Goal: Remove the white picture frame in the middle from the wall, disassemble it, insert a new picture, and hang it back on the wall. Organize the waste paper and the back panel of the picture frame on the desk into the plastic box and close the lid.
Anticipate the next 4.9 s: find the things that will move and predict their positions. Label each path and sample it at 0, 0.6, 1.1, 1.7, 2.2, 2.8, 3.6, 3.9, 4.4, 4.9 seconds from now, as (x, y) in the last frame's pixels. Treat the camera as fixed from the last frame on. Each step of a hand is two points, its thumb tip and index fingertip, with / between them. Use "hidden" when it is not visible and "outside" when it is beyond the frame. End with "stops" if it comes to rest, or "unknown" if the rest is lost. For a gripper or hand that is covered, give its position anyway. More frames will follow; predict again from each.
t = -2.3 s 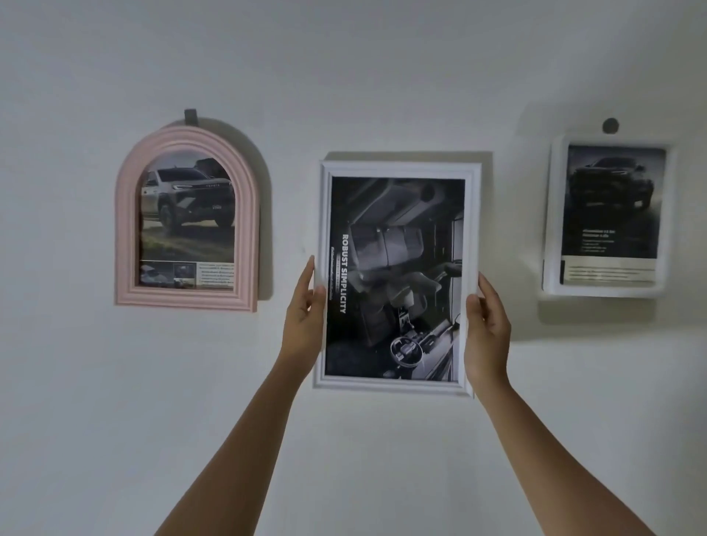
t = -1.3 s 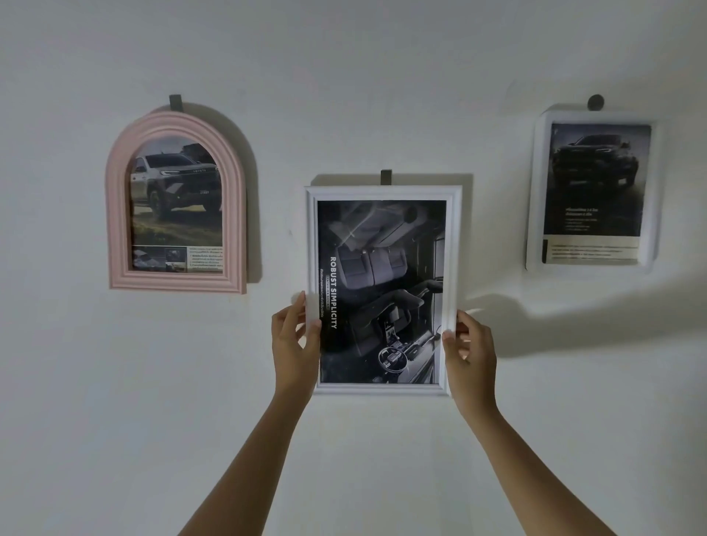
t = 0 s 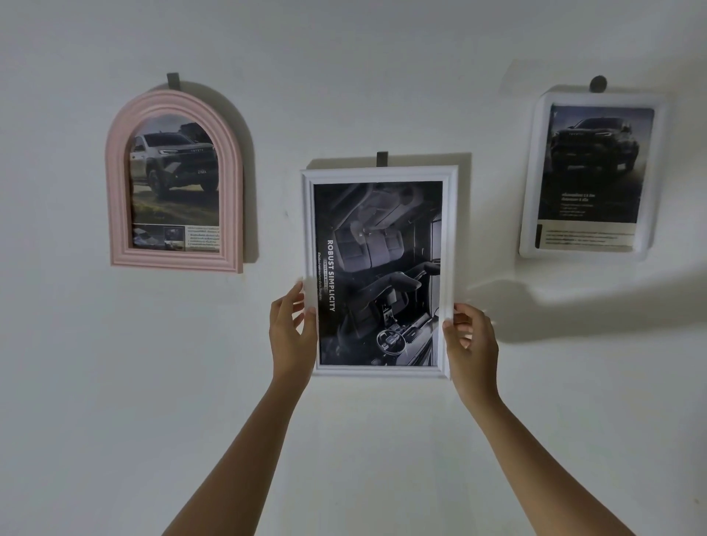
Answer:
white picture frame with car interior picture: (380, 273) (366, 350) stops
left hand: (311, 306)/(299, 281) (368, 378)/(370, 353) outside outside outside outside outside outside outside outside
right hand: (448, 321)/(451, 307) (505, 391)/(505, 367) outside outside outside outside outside unknown

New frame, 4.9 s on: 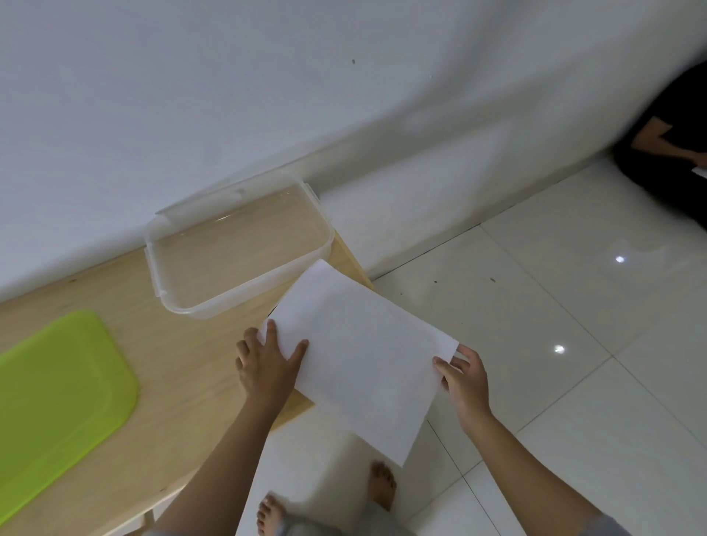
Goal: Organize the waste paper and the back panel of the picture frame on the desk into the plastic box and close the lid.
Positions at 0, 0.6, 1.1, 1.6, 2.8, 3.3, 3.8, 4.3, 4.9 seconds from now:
white paper sheet: (359, 356) (408, 328) (295, 245) (243, 240) (251, 253) stops
printed car brochure sheets: hidden (350, 355) (350, 355) (350, 355) (350, 355) (365, 356) (373, 348) (348, 307) (248, 226)
left hand: (304, 339)/(268, 319) (317, 326)/(313, 308) (199, 278)/(186, 261) (180, 289)/(159, 267) (241, 285)/(225, 273) (336, 370)/(295, 352) (336, 355)/(290, 335) (299, 330)/(263, 310) (219, 268)/(176, 247)
right hand: (434, 360)/(449, 347) (495, 324)/(513, 295) (368, 204)/(379, 179) (289, 192)/(293, 172) (340, 229)/(334, 210) (402, 329)/(401, 311) (418, 317)/(402, 300) (396, 263)/(384, 248) (274, 177)/(257, 162)

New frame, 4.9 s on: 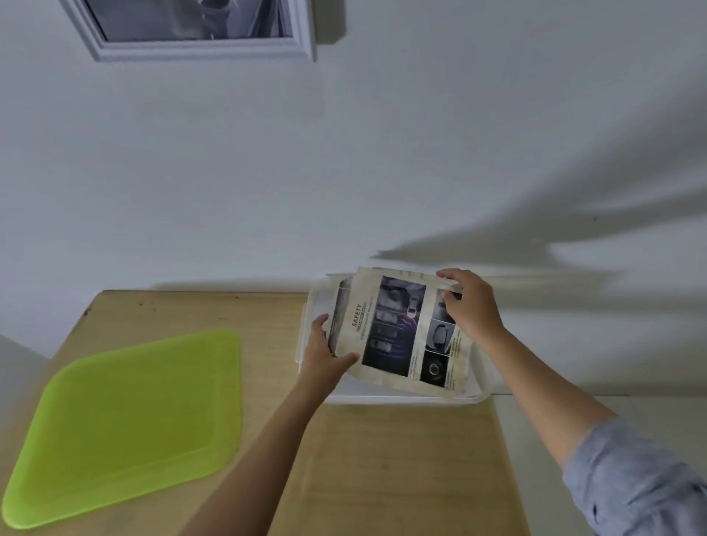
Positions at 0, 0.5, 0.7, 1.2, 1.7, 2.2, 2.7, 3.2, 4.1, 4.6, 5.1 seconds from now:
green plastic lid: (130, 422) (130, 422) (130, 422) (130, 422) (130, 422) (127, 415) (122, 413) (298, 343) (384, 340) stops
printed car brochure sheets: (402, 329) (383, 346) (380, 345) stops
left hand: (358, 356)/(330, 315) (346, 360)/(326, 333) (359, 353)/(340, 318) (345, 337)/(332, 318) (126, 368)/(113, 351) (18, 468)/outside (21, 451)/outside (221, 369)/(188, 349) (323, 352)/(288, 329) (319, 346)/(287, 325) (314, 342)/(287, 323)
right hand: (448, 293)/(438, 272) (415, 322)/(415, 291) (401, 353)/(410, 317) (395, 337)/(402, 308) (213, 334)/(226, 304) (178, 414)/(218, 381) (173, 417)/(216, 385) (353, 359)/(388, 329) (444, 346)/(473, 321) stops

